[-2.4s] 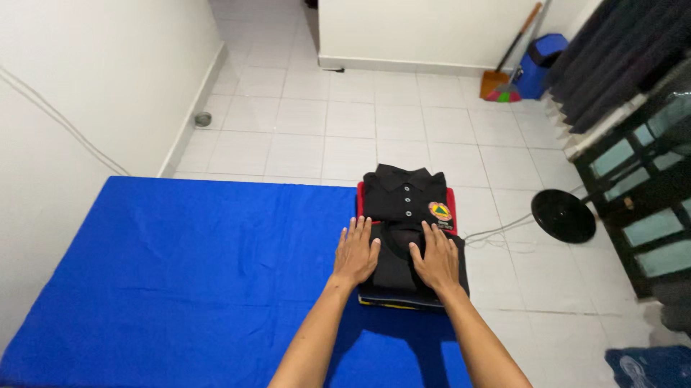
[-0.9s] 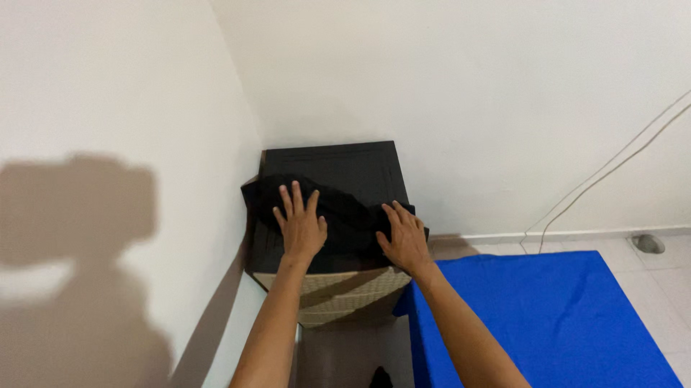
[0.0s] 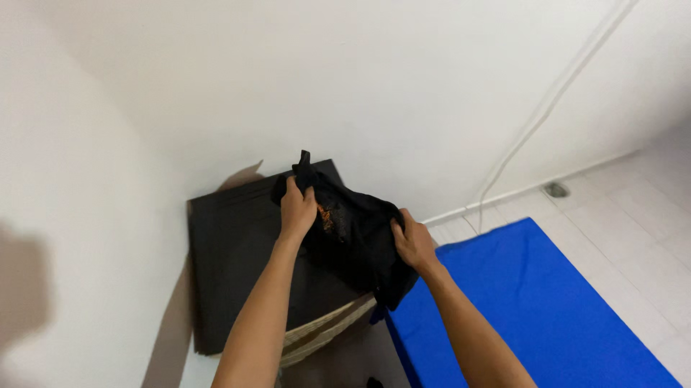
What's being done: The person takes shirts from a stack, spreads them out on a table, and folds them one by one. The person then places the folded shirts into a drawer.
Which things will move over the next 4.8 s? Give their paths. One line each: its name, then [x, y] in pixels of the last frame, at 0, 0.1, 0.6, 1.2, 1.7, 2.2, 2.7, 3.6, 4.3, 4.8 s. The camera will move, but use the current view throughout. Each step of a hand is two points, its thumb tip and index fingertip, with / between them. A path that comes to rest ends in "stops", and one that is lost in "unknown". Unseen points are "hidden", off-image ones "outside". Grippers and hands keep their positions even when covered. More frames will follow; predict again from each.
black T-shirt with orange angel print: [354, 232] [381, 230] [559, 355] outside outside outside outside [678, 376] outside outside
left hand: [310, 187]/[303, 182] [345, 179]/[337, 173] [536, 269]/[528, 259] [547, 324]/[540, 323] [549, 322]/[545, 313] [567, 319]/[571, 284] [598, 352]/[600, 349] [628, 281]/[657, 286] [681, 286]/outside [623, 309]/[664, 310]
right hand: [393, 220]/[397, 217] [425, 225]/[429, 222] outside outside outside outside outside outside outside outside

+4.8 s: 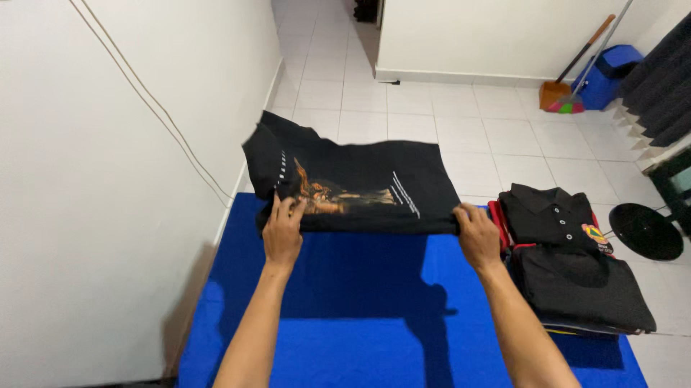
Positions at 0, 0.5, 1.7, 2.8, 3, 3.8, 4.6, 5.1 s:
black T-shirt with orange angel print: [356, 188] [363, 257] [362, 295] [357, 304] [359, 296] [354, 297] [357, 294] [354, 286]
left hand: [291, 223]/[303, 201] [284, 320]/[295, 300] outside/[289, 363] [249, 356]/[240, 348] [249, 325]/[231, 317] [262, 246]/[252, 246] [270, 214]/[261, 217] [322, 274]/[313, 251]
right hand: [462, 219]/[456, 210] [446, 313]/[441, 308] outside [470, 366]/[478, 356] [460, 337]/[472, 327] [442, 255]/[459, 255] [444, 237]/[455, 240] [391, 270]/[402, 254]

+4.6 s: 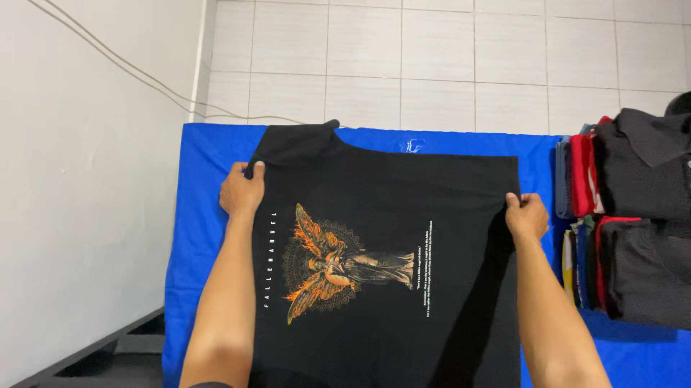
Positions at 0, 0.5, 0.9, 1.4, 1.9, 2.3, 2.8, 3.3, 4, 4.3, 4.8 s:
black T-shirt with orange angel print: [383, 267] [385, 276] [381, 276] [385, 286] [385, 290] [387, 293] [384, 298] [385, 305] [384, 276] [387, 265] [384, 254]
left hand: [258, 166]/[246, 169] [343, 270]/[329, 239] [290, 314]/[273, 289] [359, 377]/[350, 346] outside/[234, 379] outside outside outside [245, 332]/[255, 328] [242, 310]/[254, 301] [250, 290]/[250, 278]
right hand: [509, 195]/[522, 199] [441, 263]/[459, 241] [478, 331]/[503, 308] [442, 381]/[465, 353] outside outside outside outside [529, 341]/[530, 331] [527, 317]/[529, 309] [491, 305]/[503, 288]

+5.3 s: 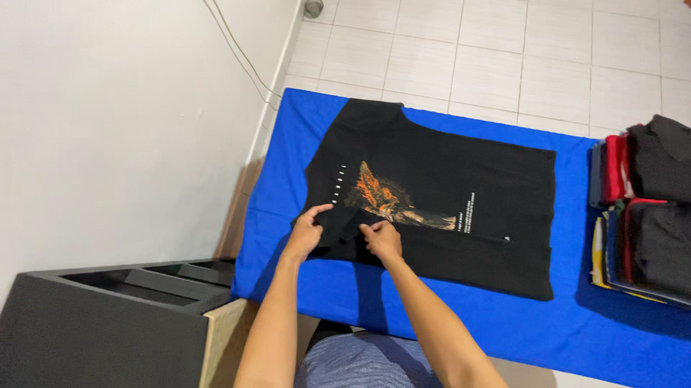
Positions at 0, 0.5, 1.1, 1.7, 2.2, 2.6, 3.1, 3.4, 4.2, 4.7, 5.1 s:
left hand: [320, 231]/[331, 207] [320, 216]/[326, 206] [310, 230]/[325, 201] [369, 244]/[364, 217] [377, 252]/[372, 223] [394, 262]/[392, 231] [394, 248]/[387, 229] [381, 195]/[379, 187] [386, 103]/[382, 98] [388, 104]/[385, 96] [368, 180]/[372, 150]
right hand: [361, 227]/[370, 232] [376, 226]/[384, 223] [370, 235]/[373, 221] [395, 247]/[409, 220] [522, 274]/[547, 259] [492, 270]/[505, 247] [518, 276]/[542, 257] [530, 231]/[545, 211] [523, 150]/[520, 132] [536, 157]/[538, 147] [548, 212]/[549, 201]

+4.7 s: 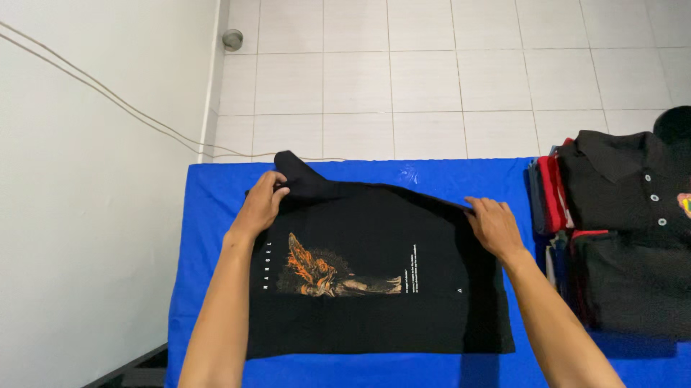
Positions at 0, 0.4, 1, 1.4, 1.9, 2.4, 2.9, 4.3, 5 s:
black T-shirt with orange angel print: [373, 272] [375, 293] [372, 301] [368, 295] [364, 293] [368, 298] [353, 304] [360, 294] [353, 298]
left hand: [286, 189]/[282, 180] [284, 279]/[280, 243] [278, 323]/[280, 303] [311, 261]/[305, 247] [268, 264]/[259, 242] [250, 313]/[239, 294] [250, 330]/[235, 284] [251, 266]/[247, 245] [296, 292]/[284, 261]
right hand: [468, 214]/[467, 202] [491, 276]/[490, 264] [497, 301]/[493, 293] [413, 271]/[417, 244] [466, 258]/[483, 234] [300, 289]/[304, 264] [280, 325]/[285, 318] [310, 268]/[315, 252] [378, 281]/[386, 257]

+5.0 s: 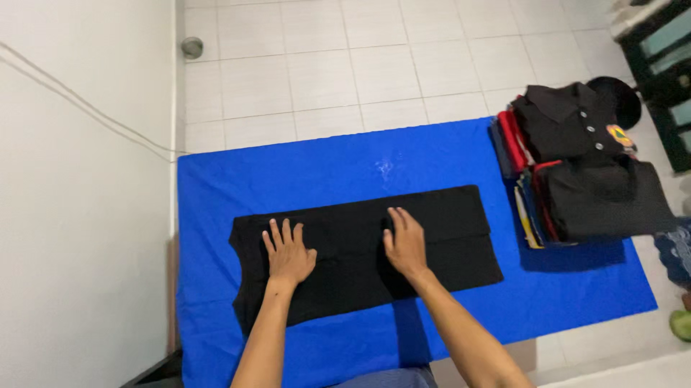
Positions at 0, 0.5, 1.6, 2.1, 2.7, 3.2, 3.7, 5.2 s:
black T-shirt with orange angel print: [362, 257] [387, 247] [390, 259] [336, 258] [303, 263] [299, 259] [305, 258] [311, 262]
left hand: [312, 251]/[297, 224] [492, 207]/[480, 203] [453, 191]/[460, 189] [327, 218]/[315, 192] [249, 247]/[244, 213] [280, 253]/[272, 230] [285, 253]/[274, 230] [366, 220]/[357, 214]
right hand: [387, 231]/[392, 208] [504, 245]/[525, 247] [466, 260]/[458, 243] [315, 287]/[315, 267] [245, 309]/[251, 291] [312, 262]/[323, 235] [321, 236]/[330, 207] [364, 288]/[369, 274]

